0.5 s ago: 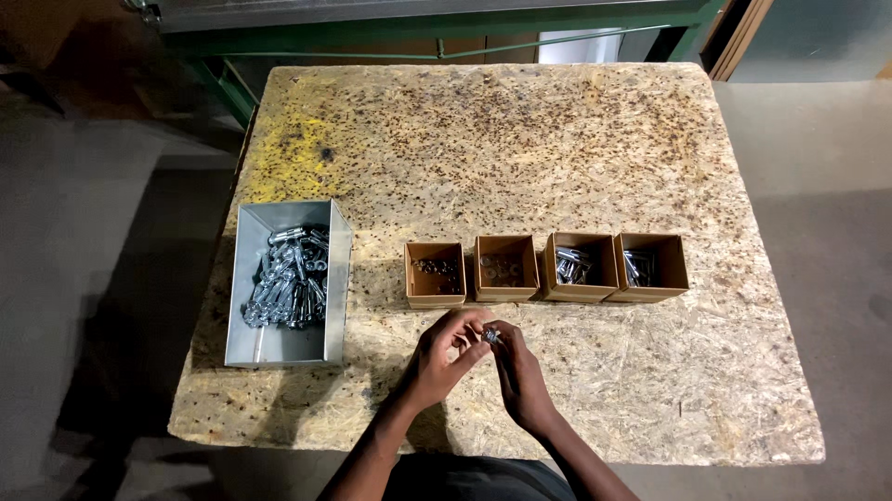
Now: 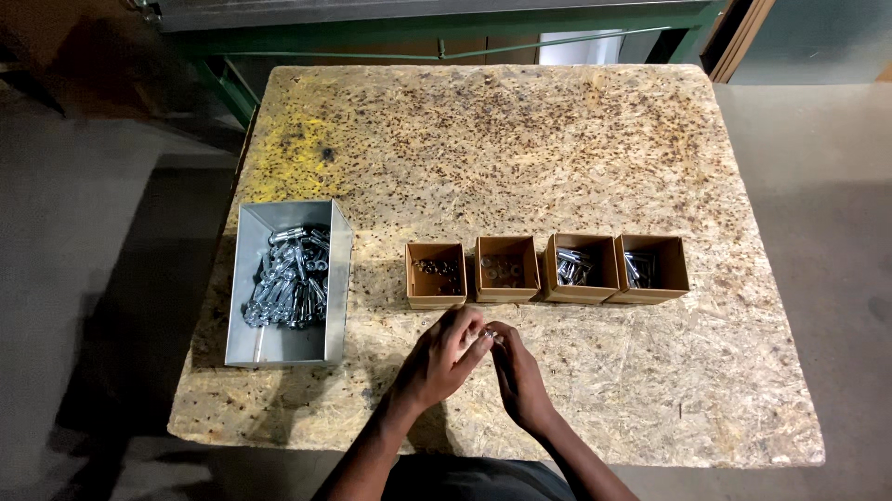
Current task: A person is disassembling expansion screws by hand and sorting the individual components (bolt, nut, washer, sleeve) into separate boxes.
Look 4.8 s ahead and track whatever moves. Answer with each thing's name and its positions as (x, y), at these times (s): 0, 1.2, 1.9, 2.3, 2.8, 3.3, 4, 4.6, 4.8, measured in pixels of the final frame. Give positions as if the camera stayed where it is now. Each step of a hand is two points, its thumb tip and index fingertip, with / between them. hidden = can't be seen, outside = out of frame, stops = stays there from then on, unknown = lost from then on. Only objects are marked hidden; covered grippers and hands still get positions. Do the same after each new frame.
steel expansion bolt: (495, 338) (484, 345) (483, 345) (488, 347) (485, 354) (487, 350) (501, 341) (533, 341) (554, 347)
small steel washer: hidden (481, 345) (482, 344) (487, 346) (486, 348) (486, 350) (499, 340) hidden hidden
steel expansion sleeve: hidden (490, 346) (488, 348) (492, 350) (491, 352) (490, 353) (504, 344) (533, 341) (543, 343)
left hand: (486, 339)/(479, 337) (477, 339)/(477, 334) (469, 347)/(479, 330) (475, 345)/(475, 341) (479, 330)/(459, 362) (475, 348)/(486, 345) (465, 293)/(462, 275) (522, 286)/(524, 262) (549, 338)/(554, 329)
right hand: (491, 348)/(483, 330) (482, 355)/(475, 338) (483, 356)/(476, 338) (484, 355)/(477, 340) (481, 363)/(477, 341) (485, 359)/(478, 344) (502, 350)/(494, 335) (535, 352)/(532, 330) (549, 353)/(546, 335)

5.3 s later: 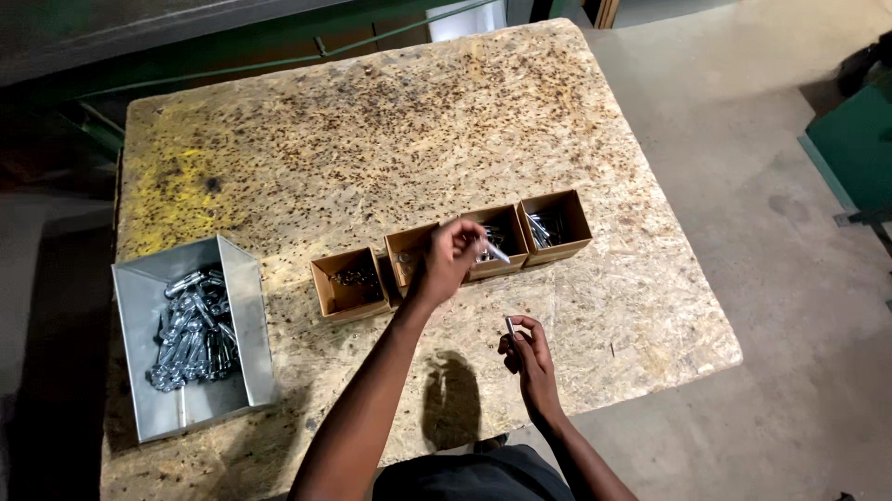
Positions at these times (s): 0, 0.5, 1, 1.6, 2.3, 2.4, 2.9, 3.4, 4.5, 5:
steel expansion bolt: (510, 327) (540, 297) hidden hidden hidden hidden hidden hidden hidden hidden
assembled steel expansion screw: hidden hidden hidden hidden (220, 347) (293, 343) (394, 362) (401, 359) (412, 360) hidden
left hand: (485, 249)/(483, 241) (453, 294)/(455, 280) (347, 339)/(347, 325) (238, 356)/(232, 331) (225, 353)/(221, 340) (271, 353)/(272, 340) (390, 362)/(386, 357) (388, 360)/(383, 367) (399, 373)/(406, 361) (403, 351)/(391, 367)
right hand: (516, 335)/(508, 324) (542, 302)/(542, 288) (561, 241)/(564, 214) (450, 357)/(441, 341) (412, 373)/(397, 362) (392, 376)/(378, 354) (395, 375)/(394, 365) (404, 371)/(401, 364) (412, 371)/(407, 367) (408, 374)/(401, 363)

